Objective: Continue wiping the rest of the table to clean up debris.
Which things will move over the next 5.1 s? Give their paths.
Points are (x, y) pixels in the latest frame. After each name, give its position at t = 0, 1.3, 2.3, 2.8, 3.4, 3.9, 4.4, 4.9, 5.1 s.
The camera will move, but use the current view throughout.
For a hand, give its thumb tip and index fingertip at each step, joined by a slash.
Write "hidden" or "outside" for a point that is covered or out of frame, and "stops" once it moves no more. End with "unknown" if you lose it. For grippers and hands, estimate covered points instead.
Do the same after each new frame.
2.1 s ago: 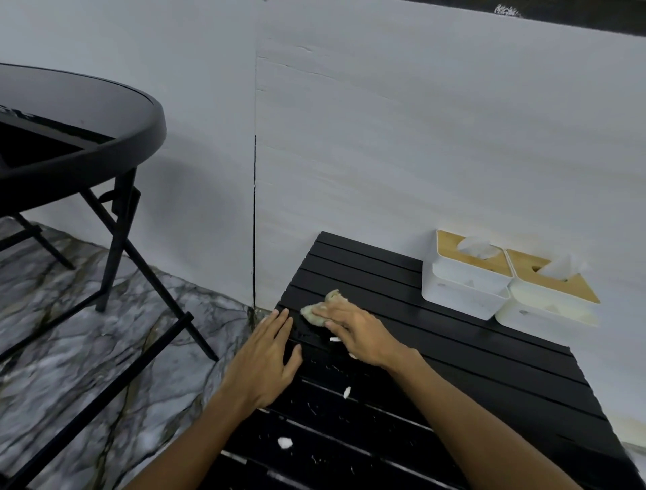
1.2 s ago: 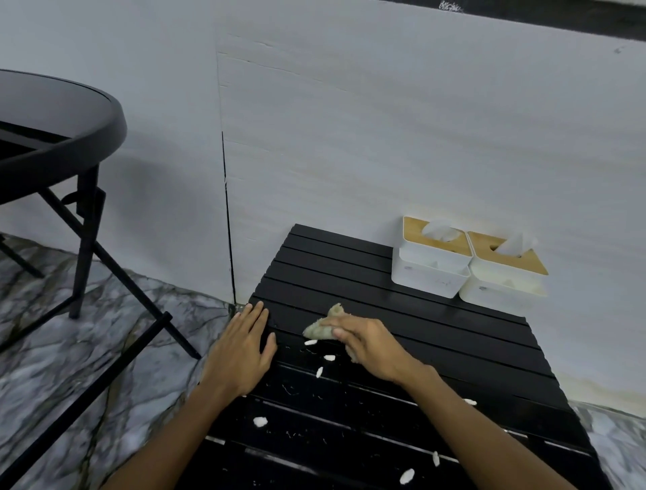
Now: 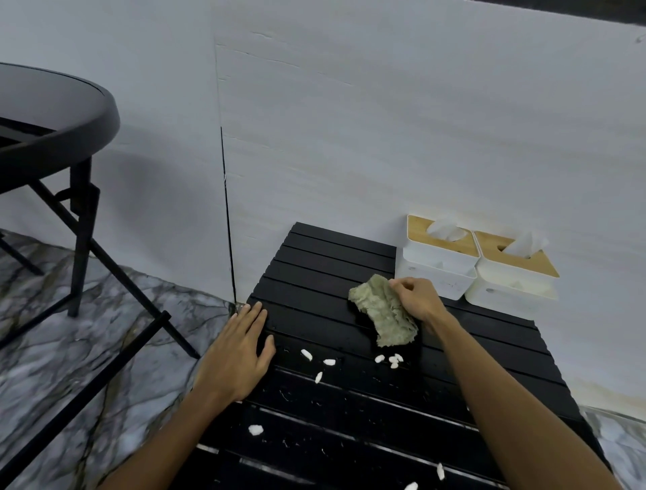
green wiping cloth: (384, 309) (294, 277) (399, 311) (394, 373) (437, 370) (461, 366) (413, 442) (421, 426) (418, 438)
left hand: (272, 339)/(263, 308) (271, 337)/(255, 302) (247, 340)/(243, 309) (266, 363)/(269, 333) (268, 378)/(268, 341) stops
right hand: (390, 283)/(387, 289) (298, 286)/(299, 271) (396, 328)/(395, 303) (393, 370)/(385, 370) (437, 388)/(433, 355) (467, 373)/(459, 355) (426, 450)/(408, 429) (430, 457)/(423, 410) (432, 449)/(413, 426)

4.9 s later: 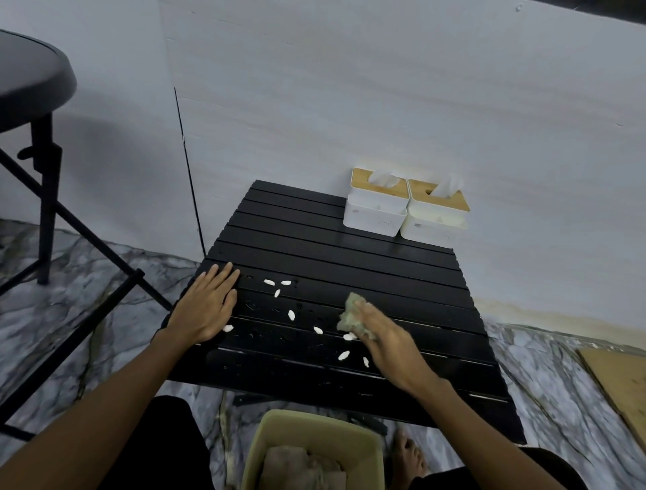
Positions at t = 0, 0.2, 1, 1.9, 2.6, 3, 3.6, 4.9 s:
green wiping cloth: (353, 316) (347, 318) (290, 305) (262, 284) (198, 260) (224, 250) (204, 277) (171, 346)
white debris bits: (318, 330) (318, 330) (293, 323) (321, 361) stops
left hand: (234, 294)/(233, 271) (234, 295)/(233, 272) (232, 293)/(234, 271) (217, 299)/(217, 273) (211, 304)/(212, 279) (198, 307)/(204, 292) (175, 302)/(181, 275) (158, 295)/(188, 305)
right hand: (359, 336)/(355, 306) (357, 324)/(344, 311) (297, 309)/(283, 299) (272, 282)/(258, 279) (205, 266)/(198, 252) (230, 250)/(219, 248) (200, 282)/(211, 257) (177, 363)/(159, 355)

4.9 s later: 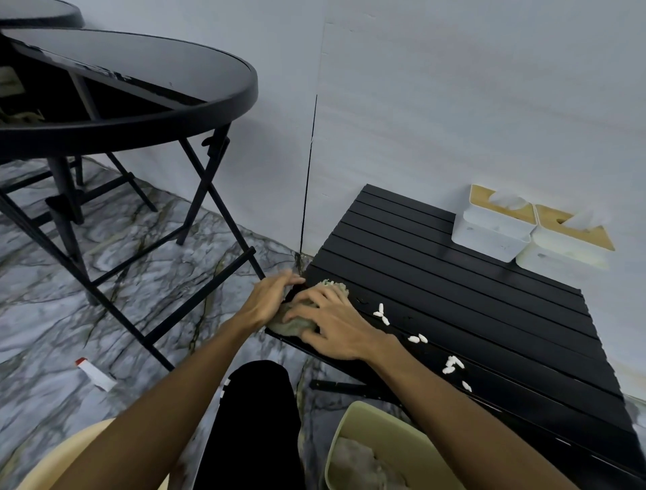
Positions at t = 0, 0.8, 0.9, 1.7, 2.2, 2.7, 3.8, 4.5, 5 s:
green wiping cloth: (298, 316) (316, 336) (323, 339) (350, 335) (354, 265) (358, 296) (419, 310) (452, 318) (482, 345)
left hand: (289, 271)/(308, 285) (293, 286)/(309, 284) (293, 285)/(309, 284) (309, 288)/(311, 279) (309, 288)/(311, 279) (310, 289)/(311, 278) (344, 298)/(340, 283) stops
right hand: (301, 332)/(286, 321) (326, 339)/(314, 322) (334, 337)/(324, 323) (341, 346)/(353, 324) (357, 266)/(365, 264) (356, 300)/(370, 295) (419, 316)/(427, 326) (452, 327)/(462, 317) (481, 333)/(484, 316)

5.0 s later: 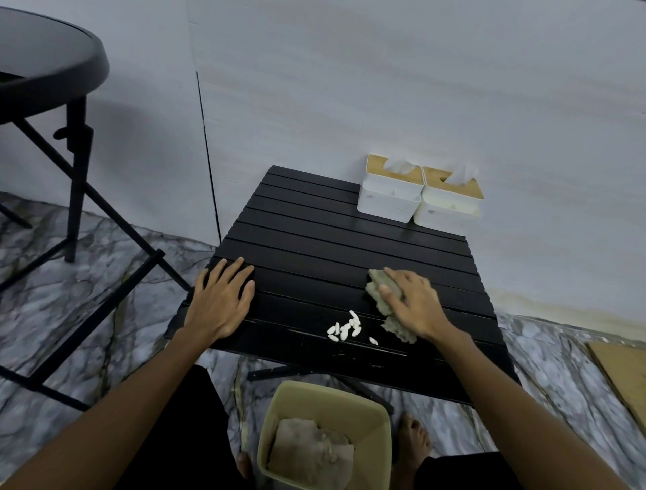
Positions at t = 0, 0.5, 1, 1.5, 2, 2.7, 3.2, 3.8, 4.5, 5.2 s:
green wiping cloth: (387, 301) (406, 299) (420, 277) (429, 302) (380, 333) (377, 335) (365, 299) (339, 347) (365, 301) (333, 350)
white debris bits: (346, 328) (346, 328) (346, 328) (346, 328) (346, 328) (346, 328) (346, 328) (340, 368) (329, 361) hidden
left hand: (250, 285)/(249, 270) (250, 286)/(249, 270) (257, 289)/(255, 269) (264, 292)/(260, 273) (277, 304)/(274, 283) stops
right hand: (382, 290)/(387, 274) (409, 299)/(399, 287) (417, 290)/(421, 275) (429, 310)/(424, 290) (388, 344)/(382, 321) (384, 350)/(384, 323) (368, 313)/(364, 292) (350, 362)/(334, 339) (368, 311)/(366, 293) (348, 363)/(336, 335)

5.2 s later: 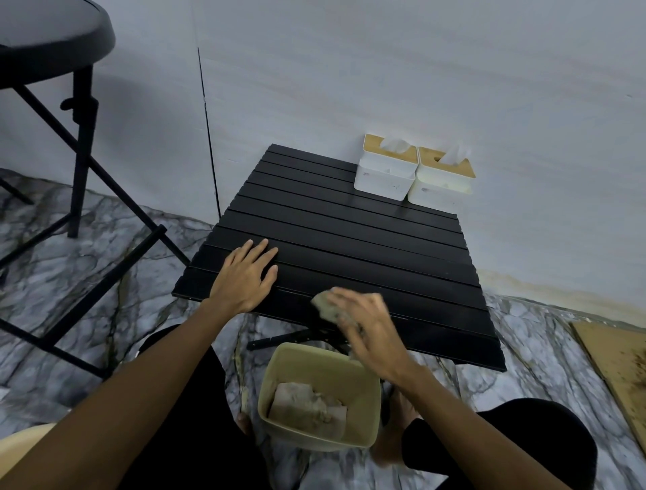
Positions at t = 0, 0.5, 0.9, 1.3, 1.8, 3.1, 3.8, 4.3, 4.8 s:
green wiping cloth: (328, 307) (318, 269) (295, 266) (433, 290) (324, 245) (263, 283) (474, 307) (456, 303) (475, 318)
left hand: (274, 270)/(273, 252) (267, 268)/(268, 253) (253, 265)/(254, 251) (253, 266)/(253, 251) (231, 260)/(231, 247) (225, 256)/(229, 245) (337, 278)/(335, 261) (337, 275)/(334, 256) (345, 261)/(344, 238)
right hand: (341, 318)/(331, 294) (310, 280)/(322, 260) (301, 294)/(297, 266) (430, 306)/(433, 286) (319, 262)/(321, 251) (278, 304)/(268, 279) (472, 327)/(476, 308) (435, 310)/(446, 295) (390, 267)/(405, 249)

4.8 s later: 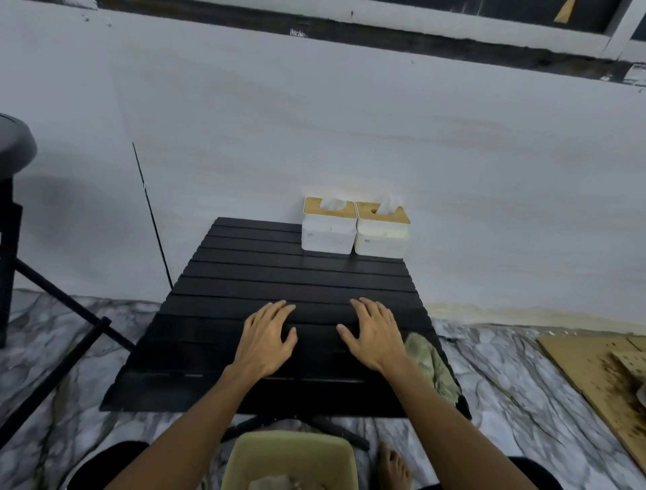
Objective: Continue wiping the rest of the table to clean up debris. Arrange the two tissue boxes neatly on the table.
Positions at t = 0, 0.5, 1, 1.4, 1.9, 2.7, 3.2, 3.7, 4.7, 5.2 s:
white tissue box with wooden lid: (329, 225) (329, 225) (327, 219) (321, 221) (295, 215) (268, 216) stops
cream tissue box with wooden lid: (383, 229) (383, 229) (383, 229) (383, 229) (383, 229) (383, 229) (383, 229) (383, 229) (368, 227) (339, 226)
left hand: (295, 330)/(291, 305) (316, 253)/(301, 221) (321, 242)/(307, 205) (310, 238)/(299, 203) (284, 231)/(268, 195) (254, 232)/(239, 198) (261, 229)/(245, 198) (329, 206)/(317, 181) (363, 237)/(349, 208) (333, 238)/(319, 206)
right hand: (340, 327)/(354, 304) (323, 252)/(348, 217) (319, 242)/(340, 215) (316, 242)/(332, 219) (291, 234)/(307, 210) (264, 230)/(292, 197) (258, 229)/(285, 197) (350, 209)/(371, 192) (366, 242)/(390, 216) (338, 242)/(361, 216)

